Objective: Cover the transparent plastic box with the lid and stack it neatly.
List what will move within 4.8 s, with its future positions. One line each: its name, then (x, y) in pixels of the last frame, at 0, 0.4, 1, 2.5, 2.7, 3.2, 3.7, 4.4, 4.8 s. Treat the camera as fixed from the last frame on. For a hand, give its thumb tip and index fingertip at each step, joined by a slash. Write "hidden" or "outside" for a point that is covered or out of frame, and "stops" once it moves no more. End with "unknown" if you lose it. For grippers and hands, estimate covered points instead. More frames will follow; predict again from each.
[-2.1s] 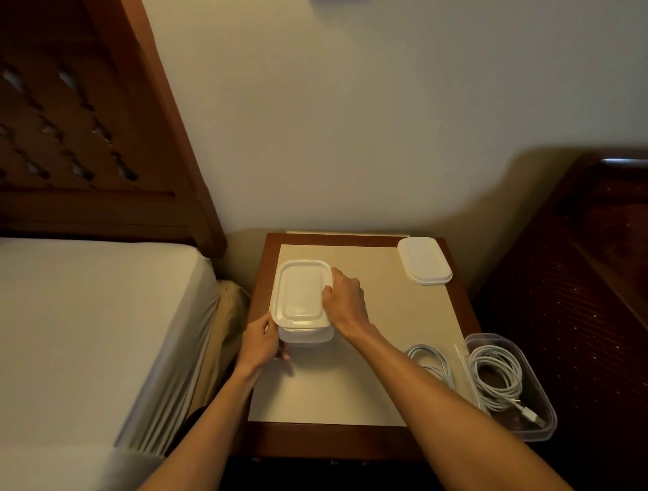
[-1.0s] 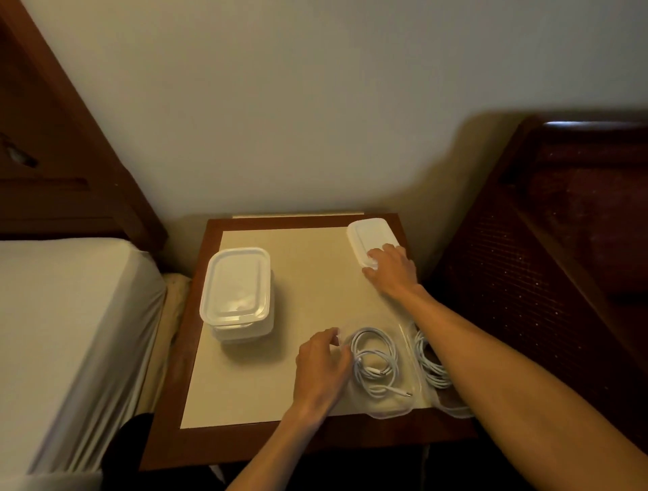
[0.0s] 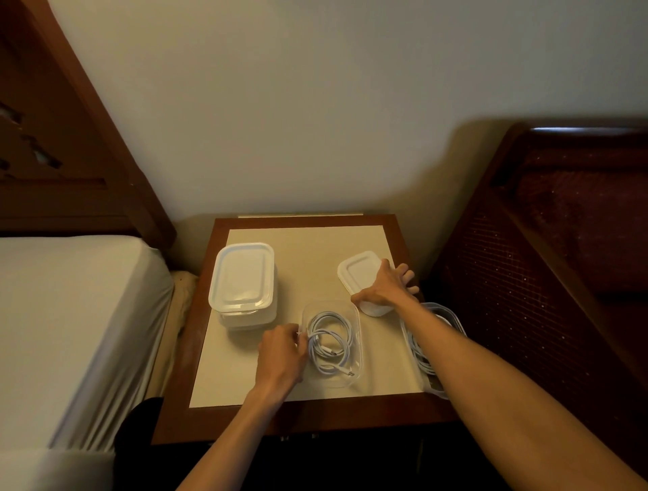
clear plastic box with thin coiled cable: (331, 344) (334, 347) (334, 347) (334, 347) (334, 350) (282, 275) (242, 269) (243, 274) (243, 274)
white plastic lid: (364, 278) (366, 246) (346, 265) (332, 338) (333, 339) (282, 266) (240, 258) stops
white plastic lid: (375, 308) (375, 308) (375, 308) (375, 308) (375, 308) (375, 308) (375, 308) (375, 308) (359, 279)
left hand: (304, 328)/(306, 347) (308, 314)/(294, 350) (326, 272)/(319, 291) (307, 315)/(302, 293) (306, 317)/(300, 295) (207, 264)/(197, 258) (221, 280)/(231, 276) (215, 332)/(231, 336) (364, 343)/(364, 349)
right hand: (350, 298)/(384, 264) (350, 273)/(385, 241) (379, 224)/(371, 243) (352, 312)/(353, 293) (351, 322)/(350, 326) (310, 253)/(309, 263) (271, 244)/(273, 250) (328, 268)/(341, 254) (348, 300)/(374, 268)

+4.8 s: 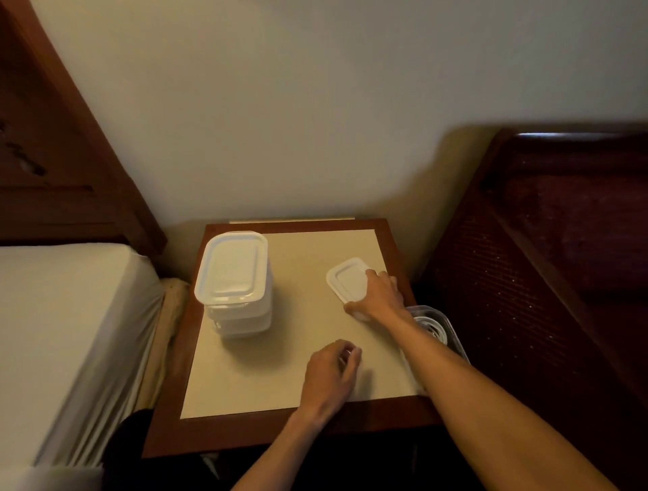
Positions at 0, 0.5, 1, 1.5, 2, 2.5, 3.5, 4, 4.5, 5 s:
clear plastic box with thick coiled cable: (435, 334) (433, 358) (342, 371) (346, 409) (346, 409) (346, 409) (320, 378) (319, 374) (319, 374) (324, 377)
white plastic lid: (353, 284) (422, 267) (362, 328) (356, 330) (341, 338) (340, 327) (316, 365) (319, 365) (318, 364) (324, 370)
left hand: (359, 348)/(359, 354) (402, 340)/(400, 336) (308, 338)/(295, 331) (321, 299)/(328, 294) (314, 318)/(313, 329) (308, 301)/(312, 310) (283, 345)/(286, 357) (286, 349)/(286, 345) (295, 349)/(286, 321) (295, 349)/(291, 324)
right hand: (343, 305)/(367, 273) (436, 256)/(414, 269) (392, 318)/(374, 304) (356, 286)/(348, 275) (363, 308)/(356, 318) (368, 297)/(361, 316) (337, 339)/(331, 327) (343, 336)/(336, 349) (341, 335)/(341, 311) (348, 354)/(349, 367)

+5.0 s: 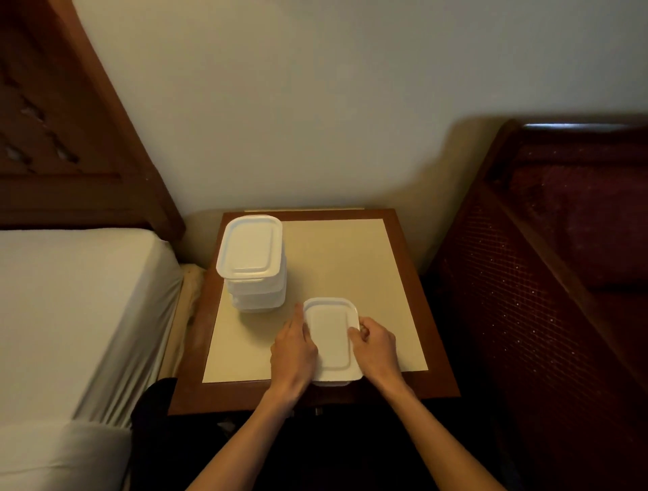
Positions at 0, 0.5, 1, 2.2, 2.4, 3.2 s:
clear plastic box with white lid: (260, 301) (260, 301) (260, 301) (262, 299) (258, 305) (257, 241)
clear plastic box with white lid: (257, 288) (257, 288) (257, 288) (259, 287) (255, 294) (255, 228)
clear plastic box with thin coiled cable: (253, 259) (253, 259) (253, 259) (256, 275) (252, 282) (252, 216)
clear plastic box with thick coiled cable: (331, 347) (259, 231) (246, 235) (254, 253) (251, 259) (251, 201)
white plastic lid: (251, 246) (251, 246) (251, 246) (253, 268) (249, 276) (250, 210)
white plastic lid: (331, 339) (260, 222) (246, 224) (252, 242) (249, 247) (249, 191)
left hand: (304, 321)/(301, 299) (225, 207)/(240, 208) (216, 207)/(228, 205) (237, 295)/(231, 282) (236, 304)/(231, 298) (230, 240)/(228, 239)
right hand: (354, 327)/(354, 339) (288, 211)/(284, 224) (273, 213)/(269, 225) (299, 286)/(299, 290) (295, 294)/(291, 291) (287, 231)/(286, 232)

